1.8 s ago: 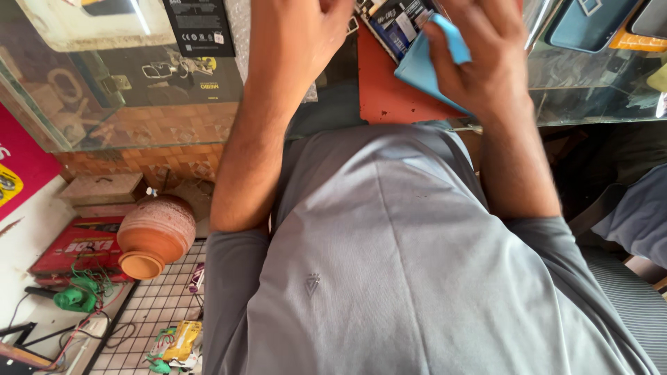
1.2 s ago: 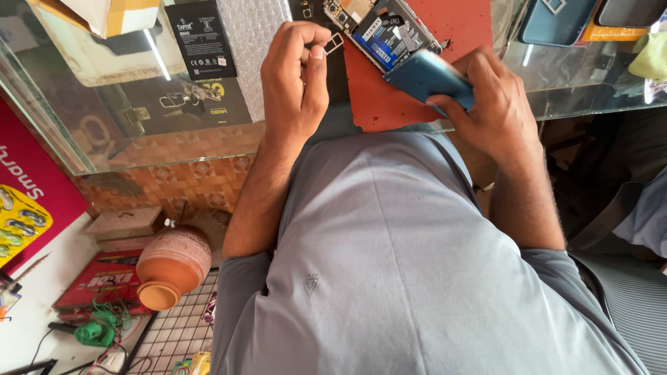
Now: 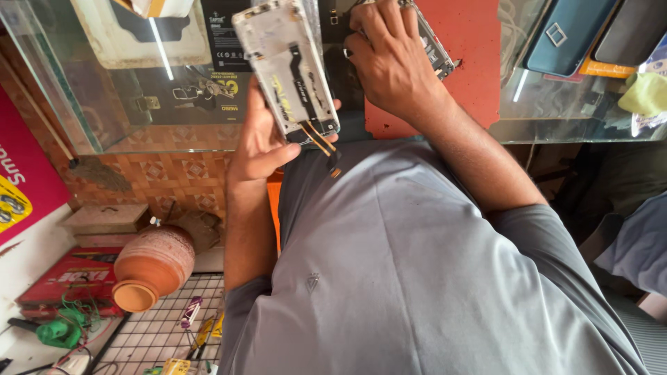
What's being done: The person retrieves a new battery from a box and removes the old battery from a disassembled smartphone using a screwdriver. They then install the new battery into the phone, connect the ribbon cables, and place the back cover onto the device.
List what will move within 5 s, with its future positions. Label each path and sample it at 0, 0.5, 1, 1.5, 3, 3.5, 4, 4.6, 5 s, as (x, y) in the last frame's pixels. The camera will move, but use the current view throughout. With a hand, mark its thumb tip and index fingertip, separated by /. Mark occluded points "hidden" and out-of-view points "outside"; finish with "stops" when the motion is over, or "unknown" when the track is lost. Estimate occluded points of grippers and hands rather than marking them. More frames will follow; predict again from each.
phone frame with blue back cover: (287, 71) (305, 79) (269, 79) (313, 78) (382, 63) (424, 48) (424, 53) (424, 50) (406, 62)
black phone battery: (226, 36) (226, 36) (226, 36) (226, 36) (360, 87) (401, 58) (401, 63) (407, 80) (381, 77)
bubble wrap pouch: (311, 26) (311, 26) (311, 26) (311, 26) (311, 26) (306, 36) (318, 37) (294, 63) (337, 34)
silver SIM tray: hidden (314, 83) (271, 76) (313, 74) hidden hidden hidden hidden hidden
left hand: (294, 141)/(269, 57) (298, 96)/(293, 70) (268, 95)/(261, 73) (306, 92)/(301, 66) (377, 118)/(344, 42) (328, 55)/outside (313, 41)/(302, 22) (418, 50)/(420, 39) (325, 24)/(327, 1)
right hand: (356, 61)/(354, 47) (330, 65)/(327, 52) (329, 25)/(332, 17) (326, 38)/(324, 26) (429, 29)/(412, 12) (494, 19)/(475, 9) (492, 23)/(474, 9) (458, 32)/(442, 20) (468, 31)/(449, 17)

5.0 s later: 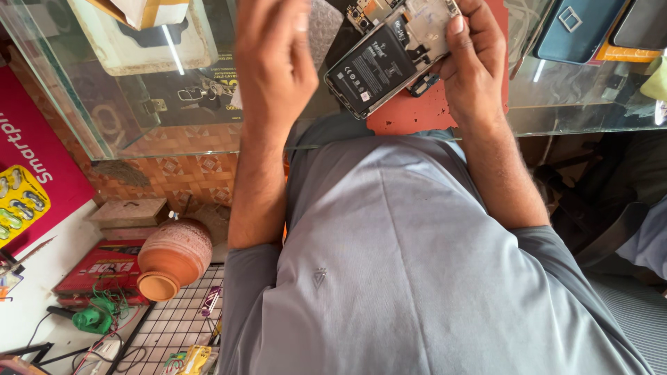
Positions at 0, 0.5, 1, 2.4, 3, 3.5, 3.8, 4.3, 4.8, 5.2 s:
phone frame with blue back cover: (396, 54) (419, 46) (434, 32) (421, 48) (430, 35) (455, 37) (443, 25) (395, 36) (395, 36) (388, 44)
black phone battery: (372, 71) (393, 58) (409, 41) (396, 53) (410, 30) (451, 26) (435, 13) (388, 38) (394, 28) (385, 64)
bubble wrap pouch: (318, 31) (303, 50) (309, 56) (276, 63) (293, 75) (358, 102) (380, 105) (367, 126) (377, 115) (385, 141)
left hand: (308, 21)/outside (321, 76)/(282, 18) (325, 85)/(263, 13) (263, 95)/(247, 26) (327, 105)/(279, 48) (359, 86)/(343, 23) (336, 80)/(412, 92) (372, 78)/(429, 57) (370, 105)/(432, 85) (366, 113)/(435, 77)
right hand: (459, 19)/(439, 5) (492, 11)/(471, 3) (516, 2)/outside (499, 21)/outside (502, 27)/outside (508, 21)/outside outside/(516, 2) outside outside (397, 18)/(396, 13)

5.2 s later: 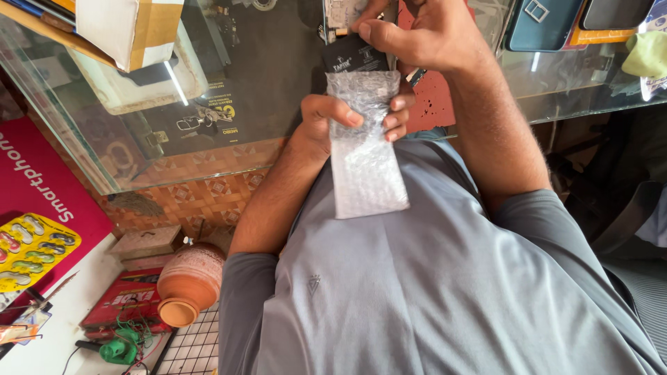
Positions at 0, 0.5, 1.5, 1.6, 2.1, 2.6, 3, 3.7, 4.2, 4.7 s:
phone frame with blue back cover: (361, 52) (335, 49) (346, 96) (348, 91) (357, 80) (357, 73) (364, 68) (365, 74) (362, 75) (360, 78)
black phone battery: (357, 71) (336, 65) (344, 81) (346, 74) (358, 67) (360, 47) (368, 57) (368, 61) (374, 40) (366, 55)
bubble wrap pouch: (367, 144) (350, 141) (364, 150) (367, 150) (378, 157) (367, 146) (358, 130) (362, 134) (364, 125) (360, 127)
left hand: (346, 119)/(410, 78) (317, 76)/(363, 38) (285, 11)/(353, 37) (279, 9)/(358, 35) (317, 25)/(376, 21) (327, 33)/(375, 7) (371, 127)/(396, 43) (380, 101)/(381, 0) (355, 86)/(399, 53) (318, 40)/(394, 33)
right hand: (367, 27)/(366, 22) (394, 54)/(386, 12) (372, 89)/(382, 70) (361, 109)/(366, 80) (349, 109)/(359, 93) (354, 85)/(369, 69) (385, 65)/(393, 33) (379, 46)/(390, 32) outside (379, 30)/(383, 29)

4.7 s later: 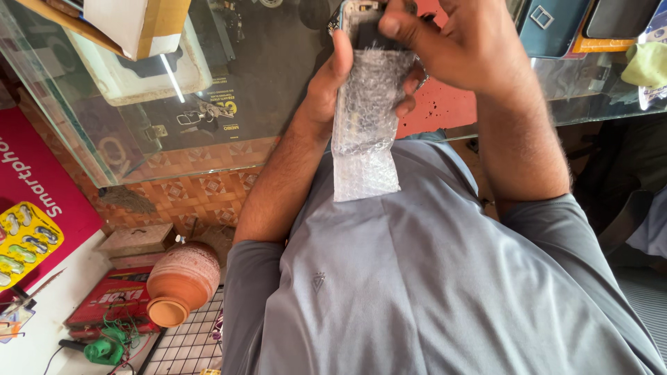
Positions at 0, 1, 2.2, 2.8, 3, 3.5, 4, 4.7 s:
phone frame with blue back cover: (370, 75) (369, 97) (374, 107) (391, 102) (395, 101) (380, 101) (384, 102) (392, 102)
black phone battery: (377, 52) (366, 111) (373, 128) (379, 135) (377, 134) (375, 120) (382, 116) (394, 126)
bubble wrap pouch: (368, 125) (364, 134) (372, 136) (377, 138) (377, 134) (372, 126) (380, 118) (385, 121)
left hand: (329, 34)/(406, 30) (329, 52)/(372, 17) (351, 97)/(379, 45) (373, 112)/(409, 65) (384, 109)/(414, 65) (338, 74)/(395, 48) (371, 63)/(367, 26) (392, 108)/(399, 108)
right hand: (391, 27)/(395, 26) (356, 127)/(374, 92) (397, 112)/(395, 86) (409, 124)/(427, 95) (416, 127)/(426, 100) (425, 109)/(420, 82) (421, 94)/(418, 72) (441, 87)/(426, 74)

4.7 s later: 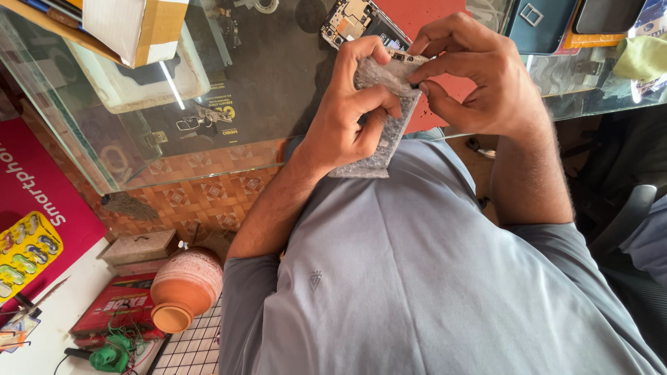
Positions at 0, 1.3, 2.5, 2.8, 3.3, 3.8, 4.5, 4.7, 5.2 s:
phone frame with blue back cover: (384, 104) (383, 104) (381, 35) (387, 33) (384, 32) (386, 33) (365, 97) (362, 105) (377, 99)
black phone battery: (386, 127) (377, 116) (374, 63) (379, 67) (376, 67) (380, 64) (366, 115) (363, 123) (372, 116)
bubble wrap pouch: (377, 123) (373, 121) (360, 109) (369, 109) (369, 109) (373, 110) (365, 115) (362, 118) (372, 116)
left hand: (384, 110)/(390, 109) (365, 122)/(348, 38) (359, 82)/(361, 40) (366, 88)/(366, 46) (369, 87)/(364, 48) (367, 80)/(363, 28) (343, 69)/(394, 62) (335, 70)/(385, 51) (370, 141)/(408, 92)
right hand: (430, 88)/(415, 75) (412, 114)/(415, 96) (431, 20)/(421, 0) (424, 26)/(426, 11) (415, 24)/(426, 11) (434, 23)/outside (389, 50)/(382, 28) (392, 56)/(382, 39) (387, 96)/(397, 62)

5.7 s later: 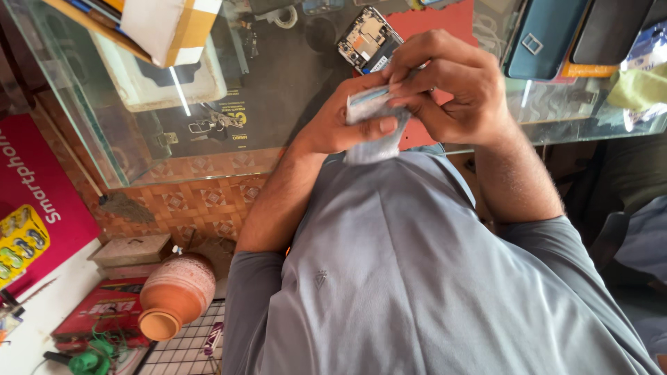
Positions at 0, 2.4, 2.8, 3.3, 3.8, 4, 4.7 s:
white cardboard box with brown tape: (146, 26) (248, 47) (224, 34) (228, 38) (150, 17) outside outside
opened smartphone with blue-labelled battery: (373, 46) (373, 46) (373, 46) (373, 46) (373, 46) (388, 54) (414, 44)
left hand: (391, 128)/(406, 99) (165, 22)/(153, 1) (161, 38)/outside (181, 33)/(149, 4) (72, 13)/outside (114, 62)/(72, 51) (402, 75)/(382, 31)
right hand: (397, 89)/(403, 86) (329, 99)/outside (264, 113)/(236, 52) (264, 122)/(242, 57) (266, 90)/(251, 9) (370, 90)/(402, 31) (400, 86)/(440, 45)

